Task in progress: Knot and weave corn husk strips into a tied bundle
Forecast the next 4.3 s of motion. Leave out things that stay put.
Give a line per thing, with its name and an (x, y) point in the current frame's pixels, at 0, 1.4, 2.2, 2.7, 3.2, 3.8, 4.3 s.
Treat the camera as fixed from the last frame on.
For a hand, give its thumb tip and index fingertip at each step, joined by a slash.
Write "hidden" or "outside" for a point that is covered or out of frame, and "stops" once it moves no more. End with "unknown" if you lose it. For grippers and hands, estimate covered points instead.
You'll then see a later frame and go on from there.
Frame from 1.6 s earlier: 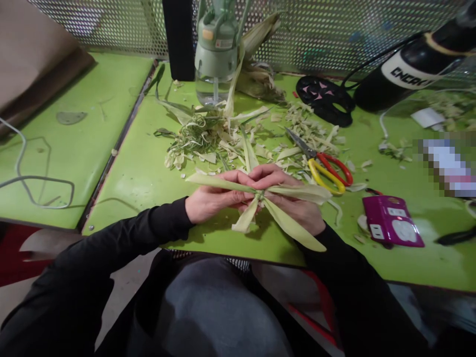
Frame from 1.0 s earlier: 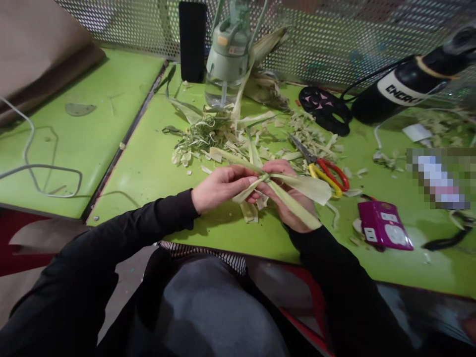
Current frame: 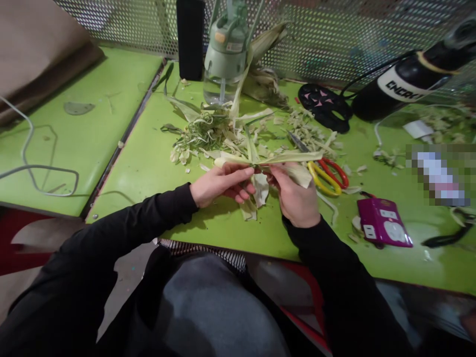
knotted corn husk bundle: (257, 167) (256, 169) (248, 165) (251, 165) (247, 174) (249, 168) (249, 172)
left hand: (253, 171)/(257, 175) (259, 174)/(251, 170) (254, 168)/(246, 158) (251, 168)/(247, 158) (250, 177)/(252, 171) (246, 165)/(246, 160) (252, 173)/(254, 169)
right hand: (267, 165)/(266, 169) (258, 199)/(246, 190) (238, 205)/(232, 201) (264, 180)/(259, 166) (251, 181)/(245, 182) (260, 174)/(258, 182) (252, 183)/(250, 182)

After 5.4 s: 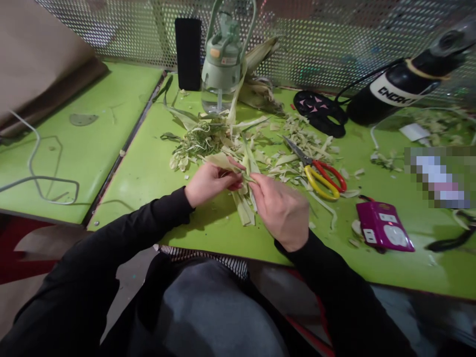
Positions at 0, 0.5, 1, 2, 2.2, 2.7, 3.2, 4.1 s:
left hand: (242, 175)/(243, 171) (245, 178)/(247, 182) (243, 185)/(251, 183) (243, 181)/(245, 174) (244, 186)/(248, 176) (251, 191)/(249, 179) (254, 176)/(247, 174) (246, 179)/(242, 187)
right hand: (253, 183)/(250, 178) (244, 189)/(241, 183) (254, 189)/(250, 186) (246, 193)/(238, 188) (245, 192)/(241, 187) (251, 181)/(255, 179) (256, 180)/(254, 173) (248, 182)/(253, 182)

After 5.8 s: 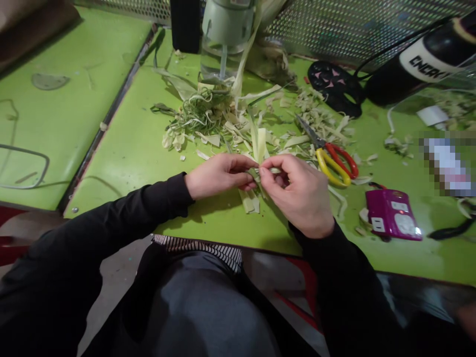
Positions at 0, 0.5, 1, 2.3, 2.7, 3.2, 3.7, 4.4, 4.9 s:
left hand: (252, 179)/(262, 175) (249, 178)/(259, 178) (251, 170)/(250, 161) (256, 172)/(253, 167) (258, 177)/(255, 166) (260, 173)/(253, 166) (259, 173)/(252, 163) (264, 177)/(252, 167) (259, 174)/(253, 167)
right hand: (264, 169)/(262, 171) (260, 172)/(251, 172) (262, 166)/(264, 162) (264, 173)/(274, 173) (267, 169)/(272, 168) (268, 167)/(264, 168) (262, 170)/(263, 171) (265, 169)/(264, 172) (269, 166)/(264, 168)

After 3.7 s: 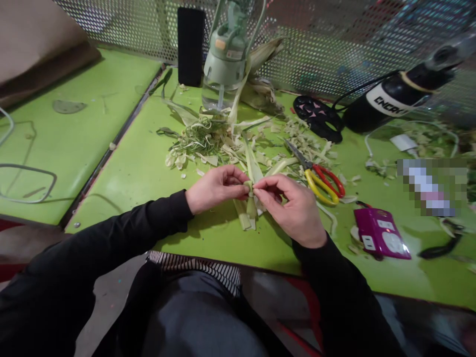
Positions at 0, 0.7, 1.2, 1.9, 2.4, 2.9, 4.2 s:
knotted corn husk bundle: (250, 187) (251, 190) (253, 190) (259, 190) (258, 182) (268, 192) (240, 180)
left hand: (252, 191)/(245, 182) (256, 195)/(246, 185) (252, 192)/(246, 186) (257, 198)/(242, 192) (258, 193)/(244, 187) (259, 204)/(245, 203) (253, 197)/(245, 192)
right hand: (255, 189)/(255, 189) (258, 187)/(257, 191) (261, 186)/(257, 187) (262, 184)/(259, 182) (266, 180)/(260, 168) (282, 170)/(279, 174) (255, 192)/(264, 208)

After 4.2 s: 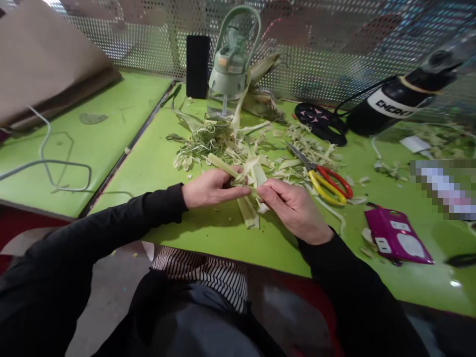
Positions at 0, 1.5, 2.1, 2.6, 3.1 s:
knotted corn husk bundle: (242, 178) (240, 154) (240, 155) (238, 152) (235, 149)
left hand: (255, 193)/(248, 189) (253, 150)/(253, 148) (251, 155)/(251, 148) (250, 153)/(250, 146) (246, 153)/(248, 143)
right hand: (256, 188)/(266, 204) (234, 174)/(242, 183) (232, 173)/(233, 179) (231, 170)/(232, 176) (226, 167)/(231, 176)

